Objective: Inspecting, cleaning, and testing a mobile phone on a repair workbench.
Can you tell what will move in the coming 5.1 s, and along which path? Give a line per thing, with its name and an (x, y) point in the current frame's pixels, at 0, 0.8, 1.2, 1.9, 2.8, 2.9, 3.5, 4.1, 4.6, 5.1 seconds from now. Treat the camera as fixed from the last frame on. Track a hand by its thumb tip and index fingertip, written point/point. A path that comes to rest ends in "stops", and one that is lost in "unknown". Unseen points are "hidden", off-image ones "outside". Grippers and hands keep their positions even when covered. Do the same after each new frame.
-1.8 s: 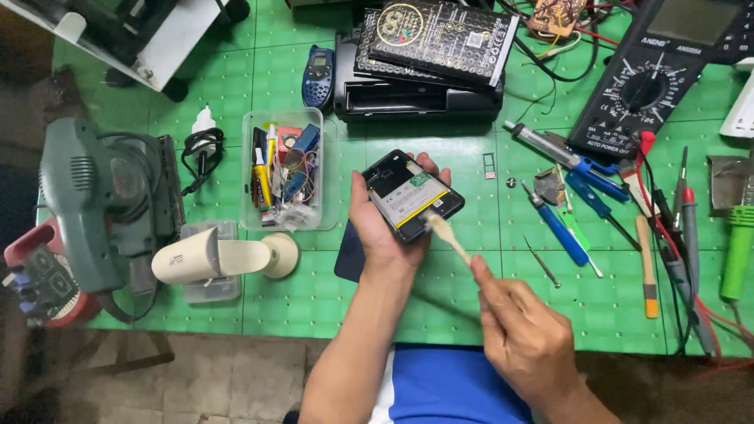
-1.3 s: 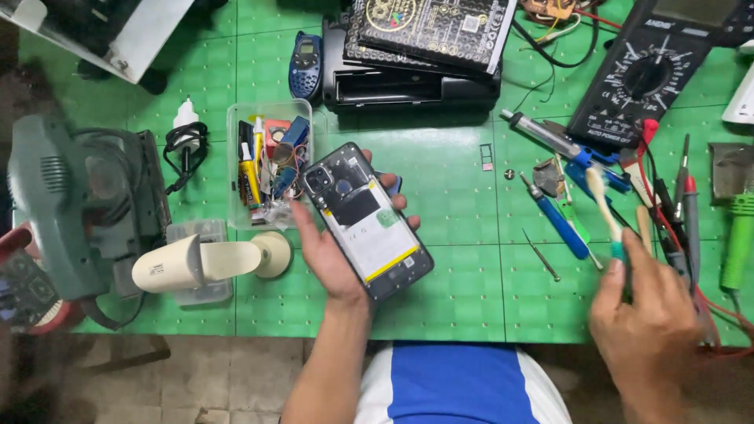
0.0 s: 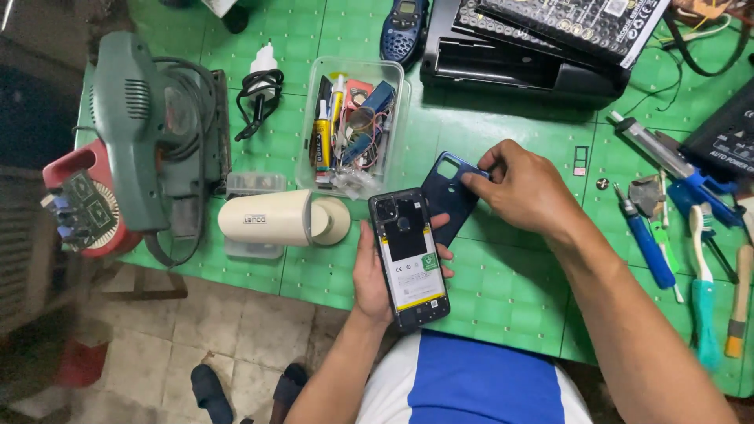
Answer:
black smartphone: (409, 259) (498, 238) (545, 237) (543, 236) (548, 230) (543, 218) (532, 203) (533, 213) (504, 218) (507, 219)
dark blue phone back cover: (451, 196) (565, 263) (557, 238) (551, 235) (558, 230) (549, 218) (537, 203) (537, 214) hidden hidden
left hand: (361, 223)/(433, 213) (459, 184)/(539, 207) (518, 172)/(600, 204) (547, 220)/(591, 211) (575, 202)/(575, 207) (547, 193)/(546, 199) (548, 173)/(547, 185) (497, 179)/(493, 161) (466, 184)/(519, 164) (501, 197)/(540, 182)
right hand: (472, 183)/(484, 171) (616, 201)/(609, 187) (594, 179)/(595, 163) (585, 178)/(590, 160) (596, 165)/(594, 155) (598, 182)/(587, 174) (556, 260)/(538, 270) (561, 277)/(548, 282) (503, 286)/(524, 264) (488, 291)/(581, 210)

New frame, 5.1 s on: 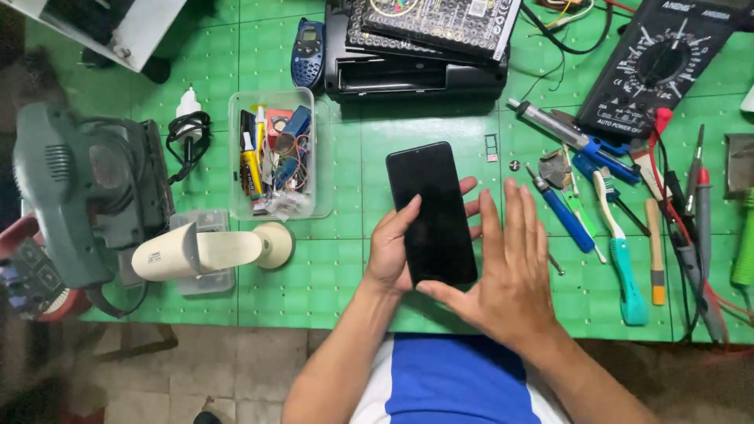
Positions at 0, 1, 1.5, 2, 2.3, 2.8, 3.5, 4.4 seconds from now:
black smartphone: (431, 216) (442, 233) (442, 240) (441, 237) (454, 237) (438, 225) (434, 218) (430, 229)
left hand: (419, 197)/(457, 175) (384, 193)/(465, 196) (389, 200)/(468, 207) (390, 196)/(465, 191) (406, 198)/(476, 200) (392, 191)/(481, 200) (385, 183)/(472, 191) (393, 198)/(436, 182)
right hand: (422, 288)/(484, 197) (416, 227)/(490, 118) (421, 191)/(491, 95) (424, 200)/(482, 109) (437, 195)/(490, 118) (431, 265)/(490, 156) (443, 289)/(489, 185) (453, 205)/(478, 142)

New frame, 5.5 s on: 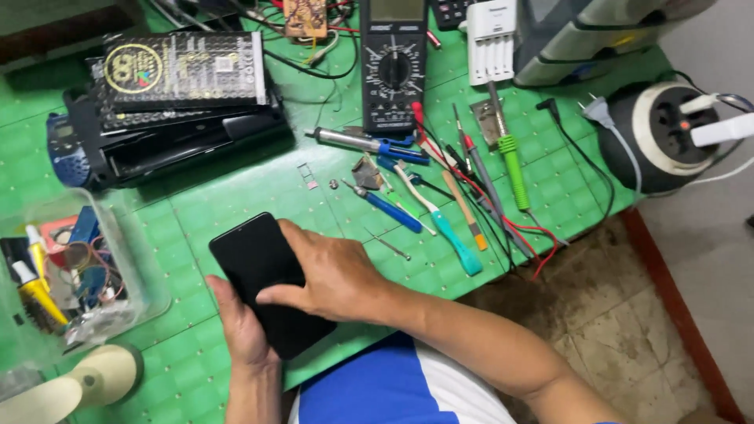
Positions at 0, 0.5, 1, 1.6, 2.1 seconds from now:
black smartphone: (271, 285) (272, 289) (236, 277) (227, 276) (229, 276)
white USB cable: (721, 175) (721, 175) (721, 175) (721, 175) (747, 157)
left hand: (212, 281)/(257, 240) (212, 286)/(264, 242) (168, 280)/(246, 229) (152, 284)/(232, 228) (156, 286)/(236, 228)
right hand: (261, 293)/(278, 220) (267, 301)/(280, 224) (293, 335)/(301, 232) (692, 193)/(726, 198) (688, 189)/(700, 195)

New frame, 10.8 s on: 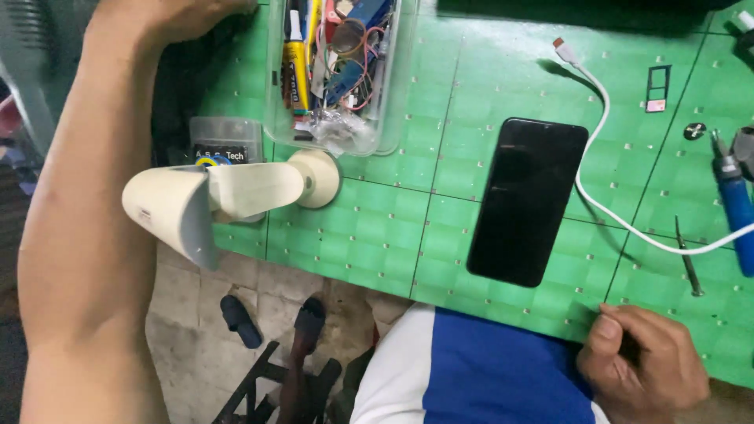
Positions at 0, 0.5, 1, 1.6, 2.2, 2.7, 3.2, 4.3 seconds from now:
white charger plug adapter: hidden hidden hidden (602, 238) (447, 226) (467, 297) (435, 248) (400, 305)
coiled black USB cable: hidden hidden hidden (586, 310) (464, 280) (461, 326) (436, 298) (434, 337)
right hand: (602, 315)/(614, 308) (598, 317)/(599, 310) (604, 316)/(603, 311) (618, 309)/(609, 304) (497, 319)/(498, 330) (515, 318)/(518, 327) (479, 356)/(460, 343) (469, 370)/(465, 330)

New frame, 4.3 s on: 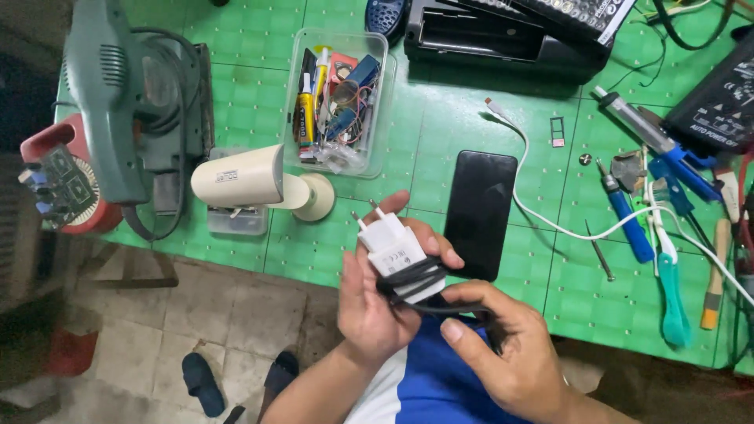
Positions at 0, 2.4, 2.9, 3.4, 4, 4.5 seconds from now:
white charger plug adapter: (397, 252) (380, 46) (339, 46) (360, 103) (379, 116) (379, 116)
coiled black USB cable: (422, 290) hidden hidden (660, 354) (611, 300) (596, 317)
left hand: (345, 254)/(404, 200) (383, 45)/(363, 26) (346, 52)/(328, 29) (348, 107)/(344, 94) (586, 309)/(579, 228) (584, 294)/(593, 267)

